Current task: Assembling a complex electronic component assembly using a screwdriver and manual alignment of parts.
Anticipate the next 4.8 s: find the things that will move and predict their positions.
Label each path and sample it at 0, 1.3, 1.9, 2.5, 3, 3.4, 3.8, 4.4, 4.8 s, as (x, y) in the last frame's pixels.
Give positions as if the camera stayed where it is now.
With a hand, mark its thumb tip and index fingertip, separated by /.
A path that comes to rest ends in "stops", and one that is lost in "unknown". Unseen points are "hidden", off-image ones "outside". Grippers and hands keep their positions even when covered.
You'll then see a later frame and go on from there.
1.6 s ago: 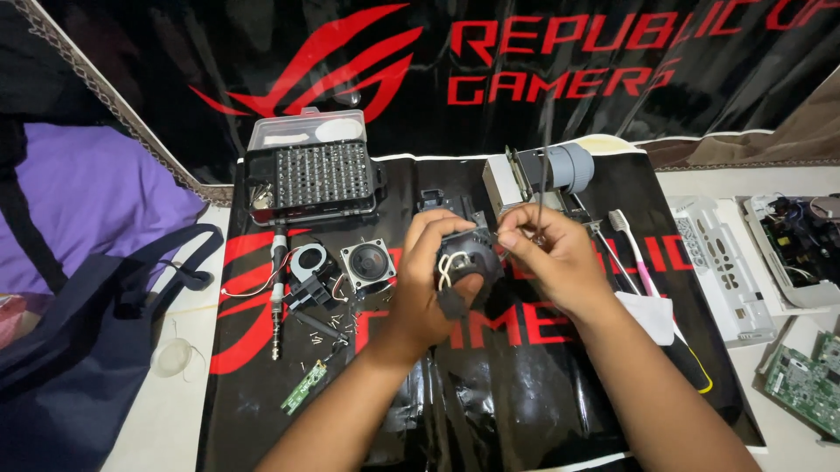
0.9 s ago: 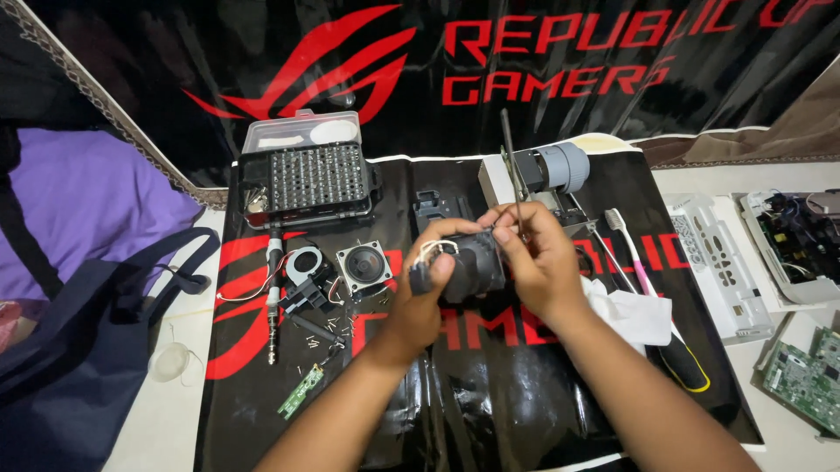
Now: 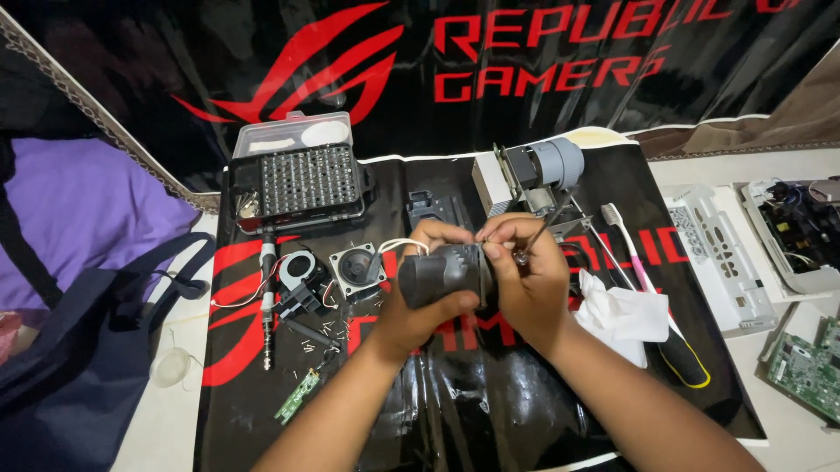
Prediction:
gray projector lamp housing with white wires: (450, 275) (465, 258) (451, 259) (447, 259) (449, 258) (450, 258) (451, 260) stops
long red-handled screwdriver: (545, 226) (540, 203) (533, 198) (533, 232) (511, 287) (479, 305) (487, 316) (491, 277) (536, 275)
left hand: (482, 297)/(461, 238) (477, 295)/(464, 246) (483, 279)/(435, 210) (472, 271)/(440, 223) (480, 272)/(441, 231) (479, 270)/(442, 232) (482, 273)/(445, 229) (470, 267)/(441, 230) (473, 274)/(456, 251)
right hand: (487, 235)/(490, 240) (490, 236)/(501, 212) (477, 256)/(489, 226) (474, 264)/(483, 254) (479, 251)/(486, 253) (482, 250)/(484, 253) (485, 259)/(488, 257) (477, 250)/(482, 242) (471, 256)/(476, 252)

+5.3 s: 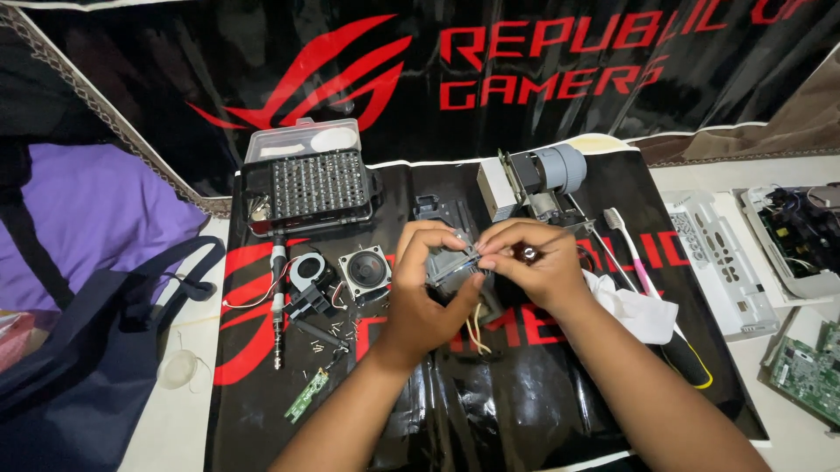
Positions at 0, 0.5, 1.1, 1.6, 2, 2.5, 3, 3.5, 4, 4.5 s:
gray projector lamp housing with white wires: (454, 269) (448, 269) (363, 247) (368, 244) (366, 241) (358, 241) stops
long red-handled screwdriver: (546, 241) (535, 195) (467, 230) (468, 230) (468, 230) (470, 235) (476, 225) (480, 225) stops
left hand: (482, 273)/(458, 249) (460, 262)/(447, 246) (343, 223)/(325, 226) (355, 226)/(334, 229) (354, 225)/(335, 231) (354, 225)/(331, 236) (358, 224)/(337, 233) (368, 227)/(345, 237) (367, 229)/(346, 237) (365, 228)/(337, 237)
right hand: (475, 259)/(482, 255) (477, 256)/(479, 245) (522, 231)/(501, 230) (524, 231)/(501, 230) (521, 232)/(501, 229) (507, 238)/(500, 228) (507, 236)/(522, 228) (515, 238)/(532, 227) (511, 245)/(540, 231) (505, 252)/(535, 229)

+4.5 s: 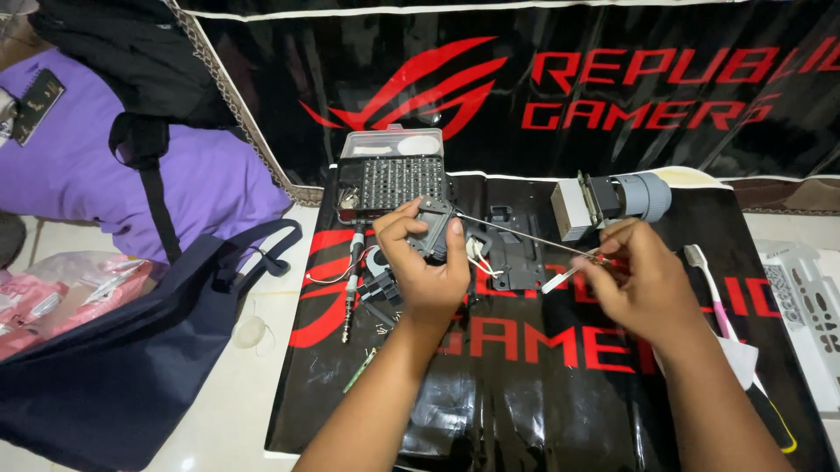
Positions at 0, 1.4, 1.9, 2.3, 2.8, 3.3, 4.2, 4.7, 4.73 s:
gray projector lamp housing with white wires: (440, 232) (441, 233) (438, 233) (437, 233) (436, 234) (440, 233) (450, 230) (466, 233) (466, 232)
long red-handled screwdriver: (556, 245) (557, 249) (555, 250) (555, 248) (551, 251) (555, 249) (578, 255) (591, 245) (593, 244)
left hand: (451, 225)/(426, 229) (452, 228)/(426, 231) (448, 227)/(422, 229) (448, 227)/(424, 230) (447, 227)/(424, 233) (450, 229)/(426, 234) (482, 229)/(424, 194) (487, 241)/(442, 227) (487, 241)/(442, 229)
right hand: (576, 270)/(611, 252) (584, 271)/(610, 264) (582, 273)/(609, 267) (572, 275)/(601, 254) (584, 269)/(591, 265) (588, 266)/(597, 265) (618, 277)/(627, 274) (646, 253)/(665, 244) (645, 257)/(667, 247)

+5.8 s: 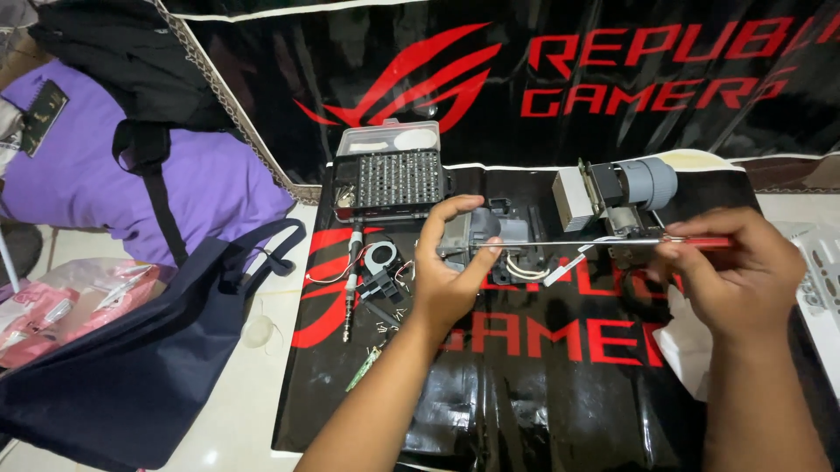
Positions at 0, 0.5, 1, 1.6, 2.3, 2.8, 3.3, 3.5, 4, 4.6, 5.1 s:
left hand: (492, 240)/(477, 206) (480, 236)/(454, 205) (491, 244)/(465, 214) (484, 242)/(456, 213) stops
right hand: (661, 238)/(679, 234) (668, 224)/(675, 258) (684, 215)/(680, 239) (686, 219)/(665, 246) (677, 226)/(681, 215) (677, 232)/(684, 217) (684, 229)/(683, 215) (679, 218)/(682, 244) (680, 214)/(683, 252) (696, 214)/(669, 253) (691, 214)/(692, 250)

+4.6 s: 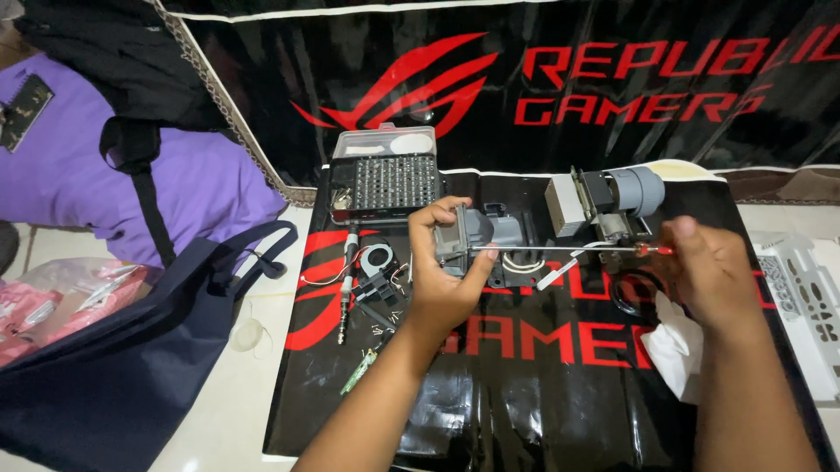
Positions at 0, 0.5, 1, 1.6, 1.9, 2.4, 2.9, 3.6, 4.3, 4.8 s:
right hand: (684, 220)/(658, 257) (680, 220)/(680, 254) (688, 224)/(659, 237) (677, 232)/(681, 222) (675, 227)/(671, 256) (676, 228)/(674, 253) (663, 229)/(659, 253) (660, 234)/(665, 222) (656, 231)/(666, 240) (659, 223)/(664, 246)

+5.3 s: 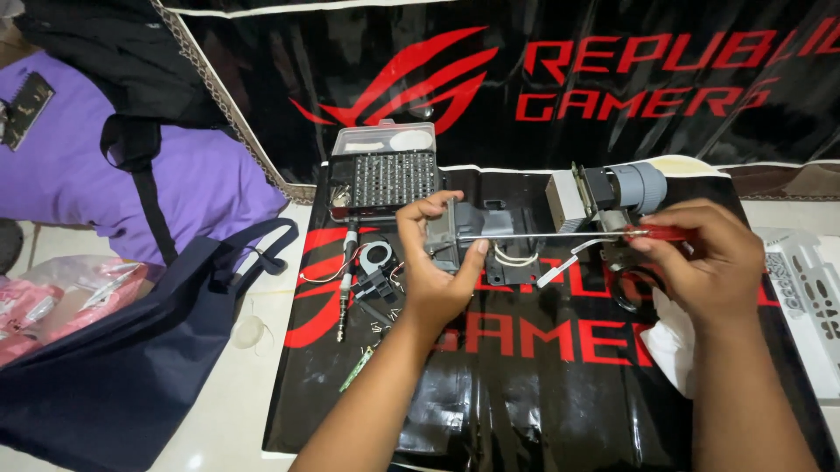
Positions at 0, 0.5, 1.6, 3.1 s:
gray projector lamp housing with white wires: (462, 229) (467, 231) (473, 237) (428, 217)
long red-handled screwdriver: (577, 235) (578, 233) (586, 232) (675, 207)
left hand: (479, 242)/(443, 213) (482, 245)/(445, 213) (491, 249)/(454, 220) (386, 210)/(414, 180)
right hand: (635, 232)/(651, 223) (651, 232)/(662, 218) (666, 211)/(660, 216) (802, 208)/(773, 186)

